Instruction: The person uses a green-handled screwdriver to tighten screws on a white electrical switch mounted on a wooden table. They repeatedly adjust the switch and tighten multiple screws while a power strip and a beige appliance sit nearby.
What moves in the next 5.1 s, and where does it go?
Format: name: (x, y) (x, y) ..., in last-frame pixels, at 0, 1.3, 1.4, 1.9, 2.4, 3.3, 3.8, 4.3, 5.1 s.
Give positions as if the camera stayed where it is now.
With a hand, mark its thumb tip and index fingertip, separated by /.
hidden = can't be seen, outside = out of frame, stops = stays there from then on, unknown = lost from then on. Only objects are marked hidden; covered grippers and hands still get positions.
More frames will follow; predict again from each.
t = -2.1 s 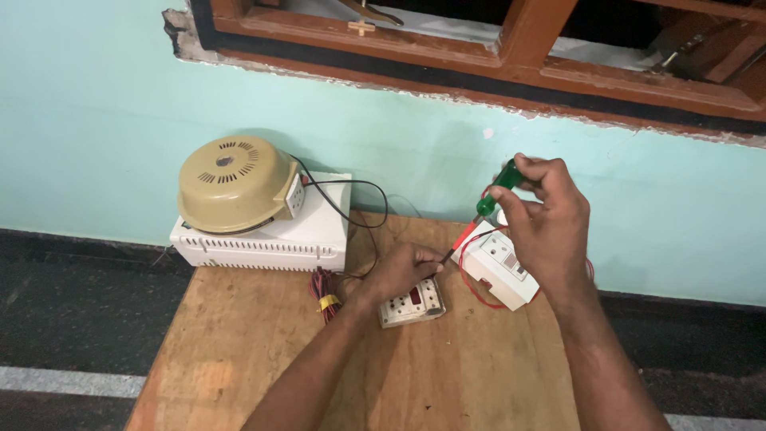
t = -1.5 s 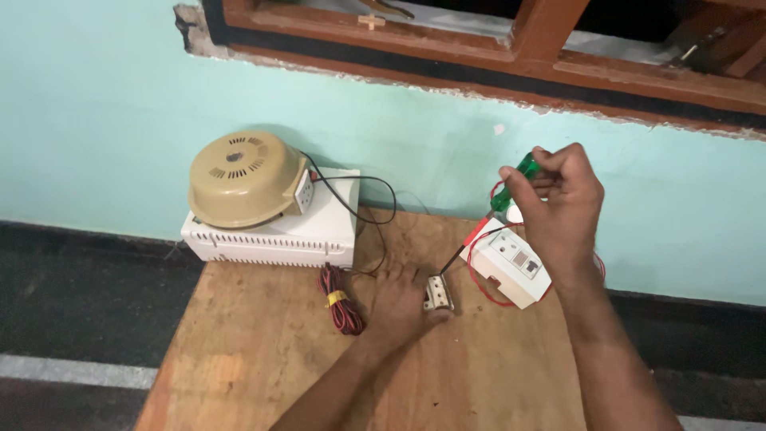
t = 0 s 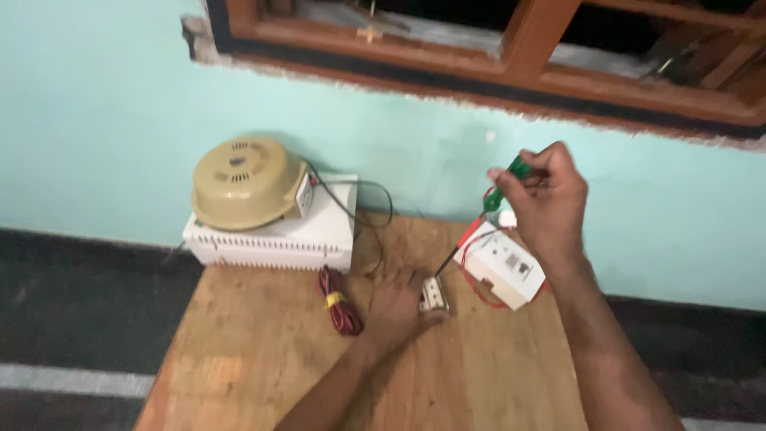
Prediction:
green-handled screwdriver: (490, 206) (537, 257) (534, 258) (536, 264) (527, 264) (523, 262) (527, 262) (515, 255) (527, 249)
left hand: (447, 318)/(429, 274) (429, 321)/(445, 287) (428, 322)/(445, 290) (430, 325)/(447, 295) (430, 324)/(446, 294) (432, 325)/(449, 296) (437, 324)/(438, 279) (436, 321)/(442, 280) (436, 326)/(438, 286)
right hand: (498, 169)/(528, 167) (557, 245)/(594, 220) (556, 249)/(592, 228) (560, 263)/(597, 230) (548, 259)/(583, 227) (546, 257)/(577, 226) (554, 232)/(575, 230) (541, 236)/(559, 226) (544, 219)/(579, 217)

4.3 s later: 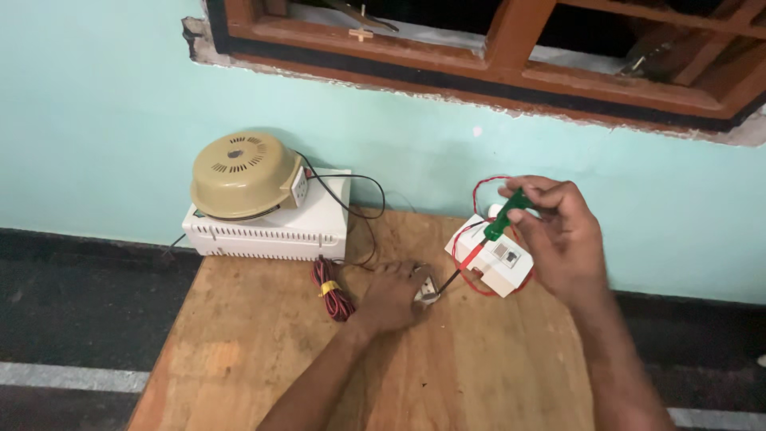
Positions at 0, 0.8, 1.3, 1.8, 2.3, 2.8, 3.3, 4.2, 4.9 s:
green-handled screwdriver: (492, 233) (504, 230) (504, 231) (433, 209) (417, 210) (410, 209) (412, 204) (425, 198) (405, 202)
small white switch with red display: (425, 291) (422, 289) (422, 284) (406, 288) (406, 288) (406, 288) (406, 288) (407, 282) (408, 289)
left hand: (424, 306)/(429, 267) (424, 310)/(426, 273) (422, 304)/(425, 270) (412, 251)/(413, 243) (409, 254)/(411, 250) (408, 254)/(409, 249) (406, 258)/(402, 263) (399, 314)/(391, 283) (397, 313)/(388, 276)
right hand: (516, 215)/(531, 206) (519, 202)/(550, 198) (517, 206)/(551, 200) (447, 188)/(467, 163) (430, 189)/(444, 165) (421, 186)/(436, 164) (416, 177)/(436, 166) (436, 163)/(467, 164) (408, 173)/(428, 160)

